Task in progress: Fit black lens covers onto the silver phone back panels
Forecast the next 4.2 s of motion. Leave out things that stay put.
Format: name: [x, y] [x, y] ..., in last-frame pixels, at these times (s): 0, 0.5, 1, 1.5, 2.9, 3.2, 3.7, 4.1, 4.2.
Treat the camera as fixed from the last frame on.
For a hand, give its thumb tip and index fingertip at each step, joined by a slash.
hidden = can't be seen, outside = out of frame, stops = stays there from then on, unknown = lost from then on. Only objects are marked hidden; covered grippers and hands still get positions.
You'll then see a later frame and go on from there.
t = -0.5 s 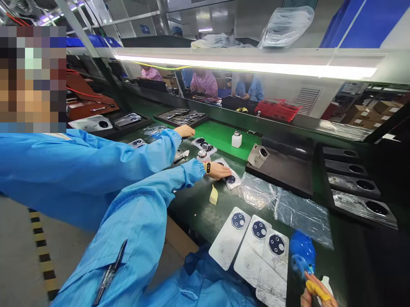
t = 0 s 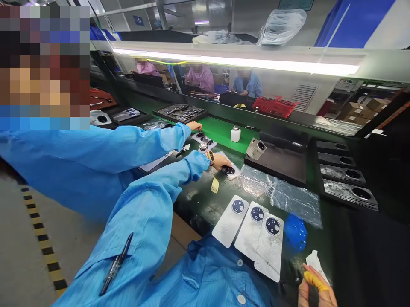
clear sheet of black lens covers: [227, 167] [227, 168] [227, 168] [227, 168] [276, 185] [290, 170] [287, 171] stops
left hand: [225, 172]/[229, 168] [225, 174]/[229, 170] [226, 174]/[229, 170] [227, 173]/[230, 170] [278, 192]/[277, 188] [283, 175]/[283, 169] [280, 169]/[278, 173] stops

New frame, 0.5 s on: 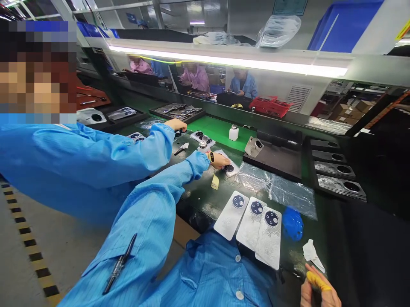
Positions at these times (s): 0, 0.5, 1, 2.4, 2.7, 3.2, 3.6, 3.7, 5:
clear sheet of black lens covers: [227, 165] [227, 165] [227, 165] [276, 177] [288, 162] [285, 163] [284, 163] [284, 164] [281, 169]
left hand: [225, 171]/[229, 167] [226, 171]/[229, 167] [227, 170]/[229, 167] [277, 185]/[276, 182] [282, 168]/[281, 162] [278, 162]/[277, 167] [277, 163]/[276, 167] [278, 165]/[277, 168] [280, 166]/[282, 169]

